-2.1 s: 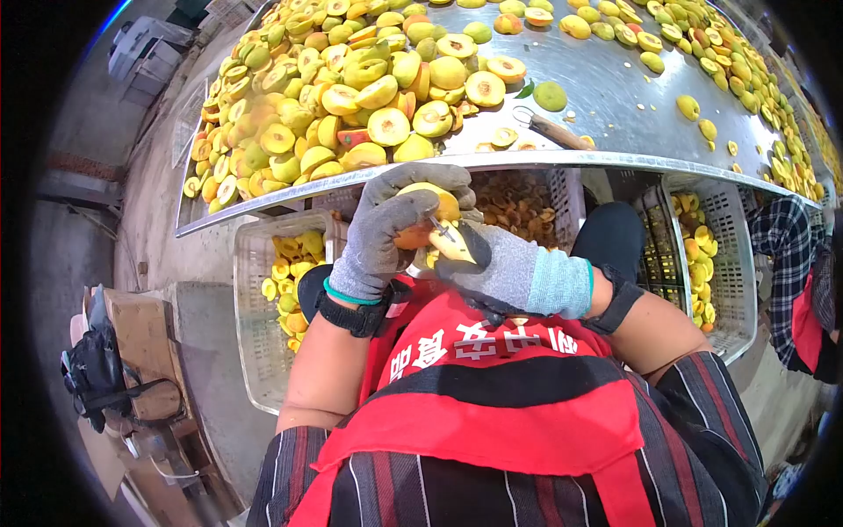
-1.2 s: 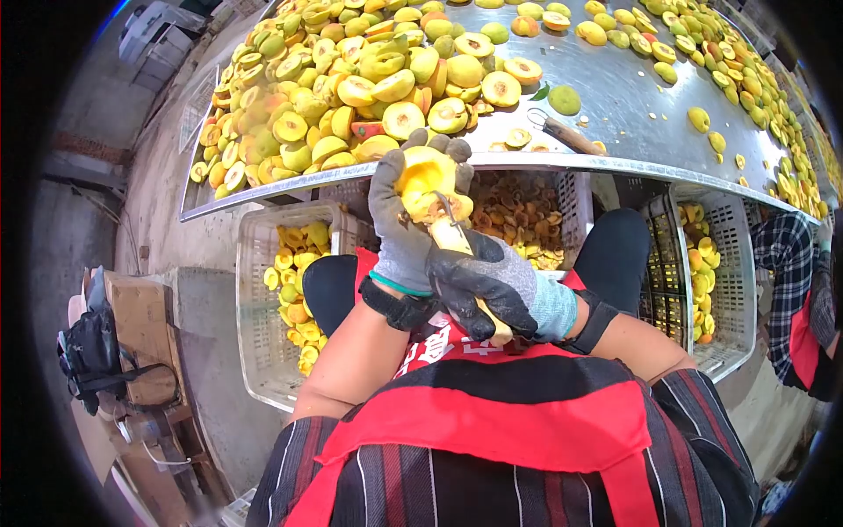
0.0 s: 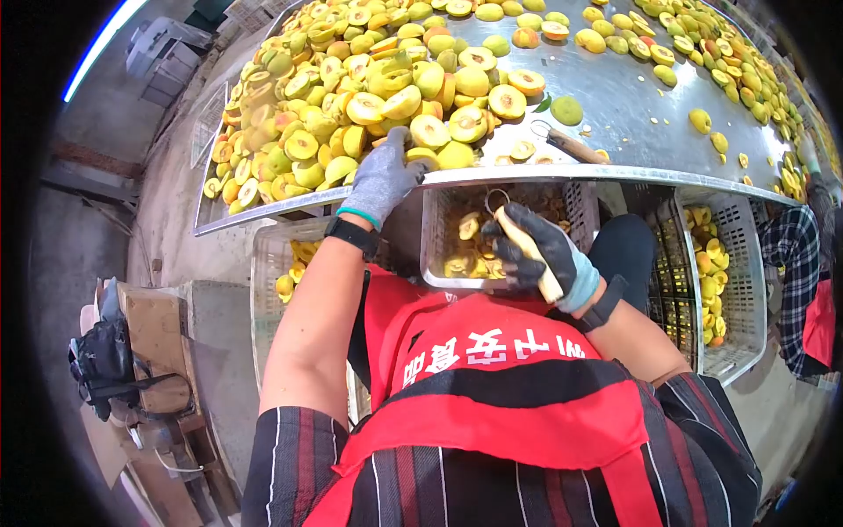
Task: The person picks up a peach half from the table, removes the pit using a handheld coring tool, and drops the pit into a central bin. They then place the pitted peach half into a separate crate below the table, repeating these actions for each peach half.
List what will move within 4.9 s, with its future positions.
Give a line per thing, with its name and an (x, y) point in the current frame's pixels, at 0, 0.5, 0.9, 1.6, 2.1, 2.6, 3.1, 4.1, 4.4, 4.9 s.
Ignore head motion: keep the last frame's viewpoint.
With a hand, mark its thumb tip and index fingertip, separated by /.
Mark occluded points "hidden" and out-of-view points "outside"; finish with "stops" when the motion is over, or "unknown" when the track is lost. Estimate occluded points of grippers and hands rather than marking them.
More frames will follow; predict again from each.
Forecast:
coring tool with pale wooden handle: (524, 245) (520, 237) (502, 212) (489, 223) (501, 182) (558, 155) stops
coring tool with brown wooden handle: (569, 144) (569, 144) (569, 144) (569, 144) (569, 144) (577, 146) (589, 162) (454, 228) (462, 236) (485, 273)
yellow peach half: (420, 159) (454, 155) (475, 184) (479, 197) (445, 180) (432, 188) (421, 180) (445, 197) (457, 198) (460, 203)
left hand: (420, 165)/(401, 141) (436, 154)/(439, 134) (457, 184)/(450, 151) (469, 214)/(442, 162) (403, 168)/(417, 153) (374, 171)/(417, 154) (367, 169)/(404, 144) (414, 194)/(418, 160) (443, 201)/(431, 166) (450, 204)/(438, 171)
right hand: (515, 206)/(491, 231) (505, 213)/(490, 223) (484, 227)/(489, 207) (473, 230)/(470, 230) (486, 200)/(494, 193) (560, 129)/(569, 118) (579, 110)/(560, 106) (451, 251)/(458, 244) (450, 253)/(461, 239) (453, 250)/(458, 261)

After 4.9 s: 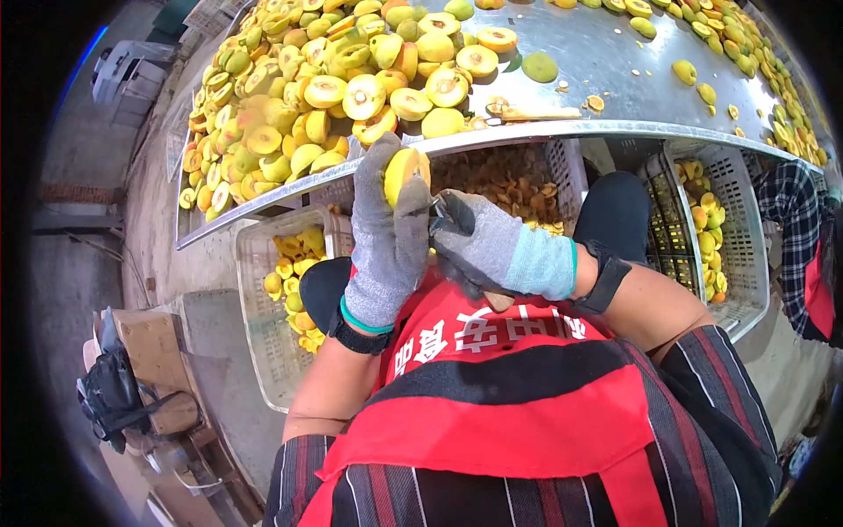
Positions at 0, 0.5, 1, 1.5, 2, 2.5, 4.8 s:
coring tool with brown wooden handle: (461, 250) (473, 268) (425, 266) (517, 238) (509, 239) (446, 192) (527, 230)
yellow peach half: (407, 178) (414, 197) (401, 172) hidden hidden hidden hidden
yellow peach half: (307, 158) (307, 158) (307, 158) (307, 158) (307, 150) (367, 160) (287, 224)
left hand: (411, 179)/(394, 144) (397, 164)/(436, 161) (370, 158)/(390, 136) (262, 204)/(247, 194) (324, 161)/(306, 141) (313, 148)/(371, 129) (289, 214)/(280, 202)
right hand: (422, 230)/(430, 241) (416, 231)/(429, 263) (407, 248)/(401, 257) (498, 224)/(496, 235) (494, 204)/(478, 237) (436, 206)/(447, 213) (511, 200)/(502, 231)

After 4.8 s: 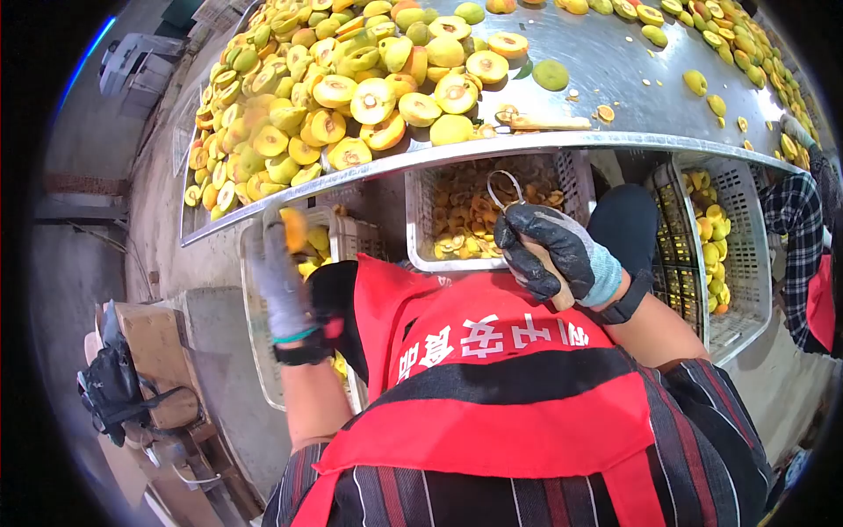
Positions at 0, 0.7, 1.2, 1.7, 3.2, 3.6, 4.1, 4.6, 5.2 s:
coring tool with brown wooden handle: (533, 248) (520, 247) (440, 205) (432, 229) (484, 280) (533, 244) (538, 231) (481, 218) (445, 213)
yellow peach half: (349, 154) (336, 144) (391, 185) (401, 200) (388, 187) hidden hidden hidden hidden
pale yellow-green peach half: (373, 101) (373, 101) (373, 101) (373, 101) (373, 101) (373, 101) (364, 86) (424, 190) (417, 204)
left hand: (295, 219)/(286, 206) (340, 145)/(333, 135) (378, 179)/(382, 143) (394, 204)/(388, 159) (344, 179)/(385, 155) (270, 188)/(265, 176) (383, 107)/(363, 81) (410, 190)/(427, 148) (378, 189)/(415, 160)
right hand: (519, 214)/(508, 245) (494, 216)/(487, 239) (430, 222)/(443, 222) (419, 247)/(428, 238) (457, 253)/(458, 278) (518, 212)/(510, 244) (524, 197)/(511, 221) (462, 178)/(452, 190) (444, 246)/(452, 223)

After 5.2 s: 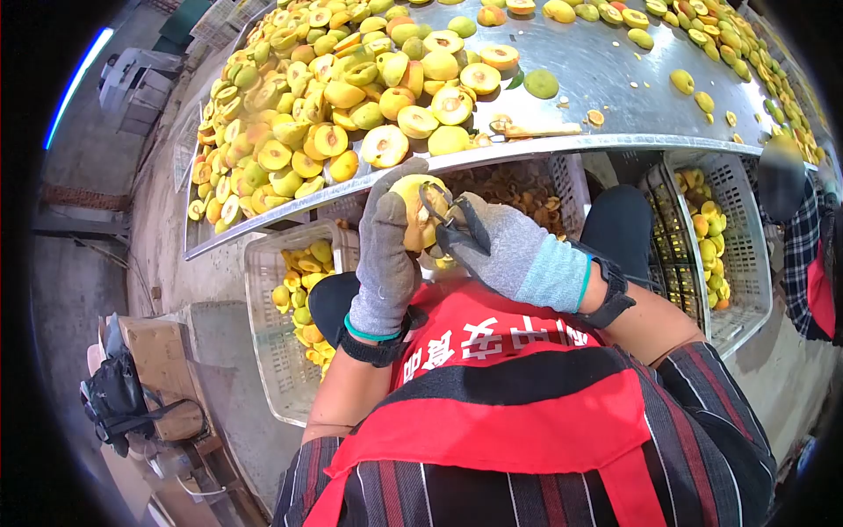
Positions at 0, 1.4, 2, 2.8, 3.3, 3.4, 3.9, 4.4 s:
coring tool with brown wooden handle: (445, 216) (439, 255) (473, 279) (471, 287) (530, 263) (517, 262) (521, 231) (464, 217)
pale yellow-green peach half: (419, 208) (435, 231) (398, 204) (419, 193) hidden hidden hidden hidden
orange peach half: (383, 146) (383, 146) (383, 146) (383, 146) (383, 146) (383, 146) (372, 132) (420, 188)
left hand: (383, 194)/(416, 167) (436, 217)/(448, 205) (402, 197)/(408, 168) (394, 182)/(417, 160) (285, 225)/(272, 211) (298, 188)/(283, 176) (380, 133)/(373, 123) (383, 184)/(409, 149)
right hand: (445, 247)/(452, 226) (431, 279)/(448, 288) (431, 275)/(436, 286) (435, 254)/(440, 281) (507, 241)/(504, 260) (499, 246)/(493, 257) (497, 216)/(495, 224) (452, 228)/(458, 230)

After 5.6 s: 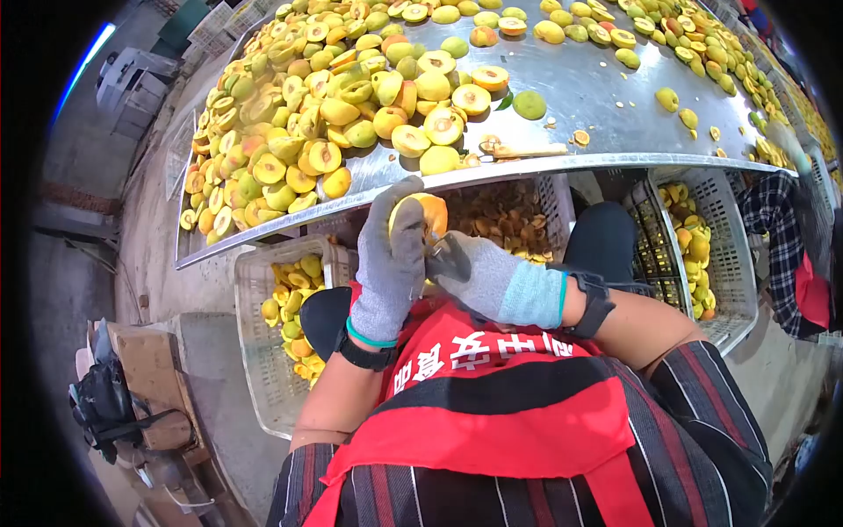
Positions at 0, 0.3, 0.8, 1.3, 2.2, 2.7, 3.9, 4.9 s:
coring tool with brown wooden handle: (439, 248) (474, 295) (471, 305) (508, 262) (474, 245) (450, 251) (473, 309) (528, 255)
orange peach half: (421, 219) (428, 243) (430, 230) (352, 235) hidden hidden hidden hidden
yellow peach half: hidden hidden hidden hidden (372, 181) (399, 226) (423, 246) (299, 291)
left hand: (417, 211)/(411, 184) (425, 220)/(440, 209) (406, 212)/(436, 198) (314, 227)/(338, 207) (379, 189)/(364, 165) (379, 221)/(390, 183) (414, 219)/(442, 219) (304, 275)/(296, 263)
right hand: (423, 268)/(434, 262) (433, 286)/(451, 304) (433, 293)/(431, 314) (499, 231)/(492, 266) (452, 236)/(454, 256) (428, 241)/(433, 262) (428, 286)/(444, 310) (524, 219)/(517, 254)

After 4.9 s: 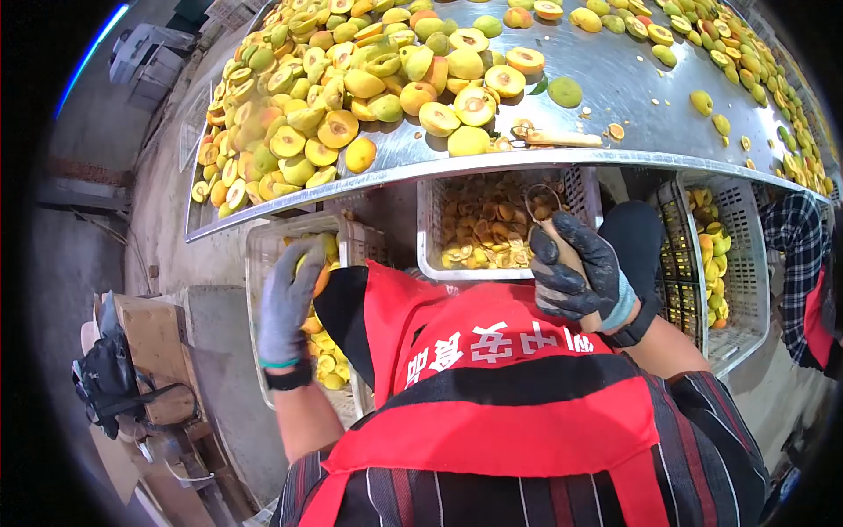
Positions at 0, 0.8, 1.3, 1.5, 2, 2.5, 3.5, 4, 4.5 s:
coring tool with brown wooden handle: (564, 253) (529, 247) (460, 227) (453, 240) (508, 266) (569, 249) (514, 254) (486, 228) (504, 299)
small orange-yellow peach half: (360, 155) (379, 137) (431, 207) (441, 213) (457, 201) (282, 224) hidden hidden hidden
yellow peach half with red centre: hidden hidden hidden hidden hidden hidden (454, 201) (461, 203) (473, 243)
left hand: (319, 257)/(311, 242) (351, 129)/(390, 113) (402, 184)/(442, 166) (415, 183)/(446, 174) (446, 180)/(466, 160) (303, 209)/(289, 193) (395, 174)/(457, 157) (437, 197)/(450, 154) (475, 198)/(494, 208)
right hand: (562, 214)/(553, 252) (509, 235)/(510, 249) (452, 246)/(456, 247) (446, 255)/(450, 254) (483, 224)/(486, 268) (566, 209)/(559, 250) (495, 228)/(487, 251) (475, 261)/(475, 254) (472, 293)/(479, 299)

